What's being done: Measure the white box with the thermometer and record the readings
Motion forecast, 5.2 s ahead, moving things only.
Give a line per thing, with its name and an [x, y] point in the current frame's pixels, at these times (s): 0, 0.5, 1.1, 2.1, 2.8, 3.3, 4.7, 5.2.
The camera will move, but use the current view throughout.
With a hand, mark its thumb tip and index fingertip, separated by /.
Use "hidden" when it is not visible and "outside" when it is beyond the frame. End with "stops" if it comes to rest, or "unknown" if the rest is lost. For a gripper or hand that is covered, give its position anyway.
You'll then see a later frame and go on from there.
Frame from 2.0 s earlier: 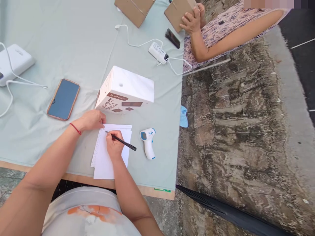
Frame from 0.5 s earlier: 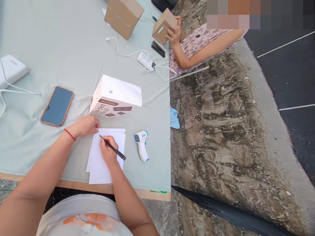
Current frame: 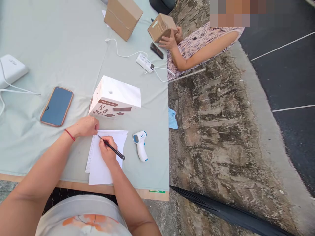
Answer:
black pen: [112, 148] [113, 147] [112, 149] [114, 148] [114, 149] [106, 149] stops
white and blue infrared thermometer: [141, 144] [141, 144] [141, 144] [141, 144] [141, 144] [141, 141] [115, 129] [122, 132]
left hand: [93, 131]/[95, 132] [93, 131]/[95, 129] [94, 132]/[97, 131] [94, 132]/[97, 131] [91, 103]/[89, 110] [101, 115]/[95, 93] [102, 113]/[99, 99] [102, 114]/[99, 98]
right hand: [101, 140]/[101, 141] [101, 139]/[99, 140] [102, 140]/[101, 141] [102, 140]/[102, 141] [122, 147]/[119, 141] [137, 146]/[140, 142] [112, 130]/[111, 133] [117, 135]/[115, 136]

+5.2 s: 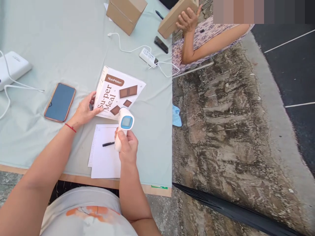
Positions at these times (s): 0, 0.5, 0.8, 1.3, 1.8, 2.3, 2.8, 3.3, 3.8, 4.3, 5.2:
black pen: [110, 144] [110, 144] [117, 143] [137, 148] [113, 141] [113, 141] [114, 141] [115, 141] [114, 141] [114, 141] [118, 143]
white and blue infrared thermometer: [124, 127] [144, 138] [143, 141] stops
right hand: [119, 130]/[117, 131] [140, 142]/[146, 140] [129, 143]/[127, 137] [124, 138]/[126, 139] [104, 136]/[104, 137] [104, 136]/[104, 138] [105, 136]/[104, 137] [106, 136]/[105, 138] [106, 136]/[105, 138] [106, 136]/[105, 138] [111, 135]/[109, 136]

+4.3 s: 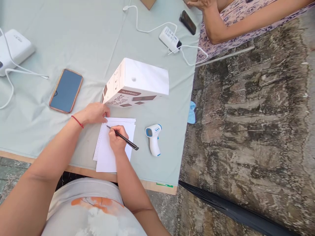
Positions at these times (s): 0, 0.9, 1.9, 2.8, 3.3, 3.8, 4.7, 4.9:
black pen: [123, 137] [128, 140] [117, 137] [117, 137] [117, 137] [117, 137] [135, 128] [212, 115]
white and blue infrared thermometer: [154, 138] [154, 138] [151, 131] [131, 120] [132, 121] [148, 128] [153, 136] [153, 136]
right hand: [112, 129]/[111, 131] [117, 129]/[116, 129] [145, 135]/[147, 132] [127, 120]/[124, 119] [125, 124]/[123, 124] [141, 132]/[144, 127] [129, 130]/[127, 130] [153, 119]/[153, 122]

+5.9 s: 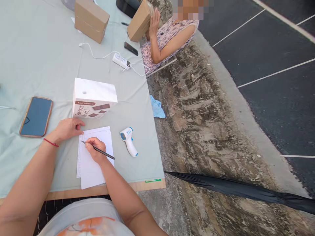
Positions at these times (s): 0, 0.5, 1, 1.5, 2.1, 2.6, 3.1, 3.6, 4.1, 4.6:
black pen: [98, 150] [98, 150] [99, 149] [101, 151] [94, 150] stops
right hand: [86, 143]/[85, 145] [86, 143]/[85, 145] [87, 144]/[86, 144] [91, 145]/[91, 145] [89, 144]/[89, 146] [89, 145]/[89, 147] [89, 144]/[90, 146] stops

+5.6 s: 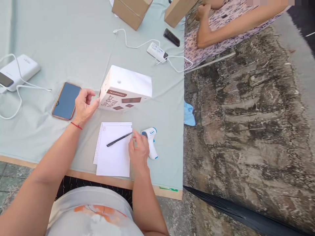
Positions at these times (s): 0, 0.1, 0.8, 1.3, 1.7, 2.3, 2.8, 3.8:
white and blue infrared thermometer: [151, 140] [149, 136] [125, 121] [125, 121] [124, 122] [138, 126] [150, 135] [150, 139]
left hand: [100, 101]/[95, 97] [106, 107]/[98, 87] [109, 105]/[104, 96] [109, 106]/[107, 96] [112, 111]/[106, 94] [108, 113]/[106, 92] [107, 110]/[98, 117] [103, 127]/[106, 124]
right hand: [134, 139]/[134, 131] [141, 141]/[150, 135] [122, 125]/[120, 129] [121, 125]/[119, 127] [119, 126]/[118, 130] [131, 132]/[137, 126] [141, 139]/[143, 134] [110, 136]/[108, 137]

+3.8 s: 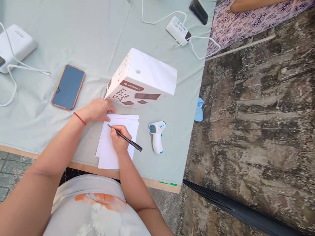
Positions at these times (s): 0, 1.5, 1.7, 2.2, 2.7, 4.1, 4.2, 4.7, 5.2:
white Super Meal box: [140, 79] [140, 79] [140, 79] [140, 79] [140, 79] [131, 73] [131, 74] stops
black pen: [125, 138] [125, 137] [125, 137] [125, 137] [131, 140] [118, 134] stops
white and blue infrared thermometer: [157, 134] [157, 134] [157, 134] [157, 134] [157, 134] [136, 110] [136, 110] [136, 110] [148, 114]
left hand: [106, 118]/[110, 115] [106, 118]/[110, 116] [106, 118]/[110, 116] [107, 118]/[110, 116] [108, 114]/[110, 115] [112, 92]/[109, 83] [112, 92]/[109, 82] [111, 92]/[110, 82] [112, 94]/[105, 73]
right hand: [113, 129]/[112, 130] [113, 129]/[112, 130] [113, 129]/[112, 130] [114, 129]/[113, 130] [127, 129]/[126, 124] [134, 114]/[128, 116] [133, 114]/[128, 116] [132, 113]/[127, 115] [137, 119]/[135, 121]

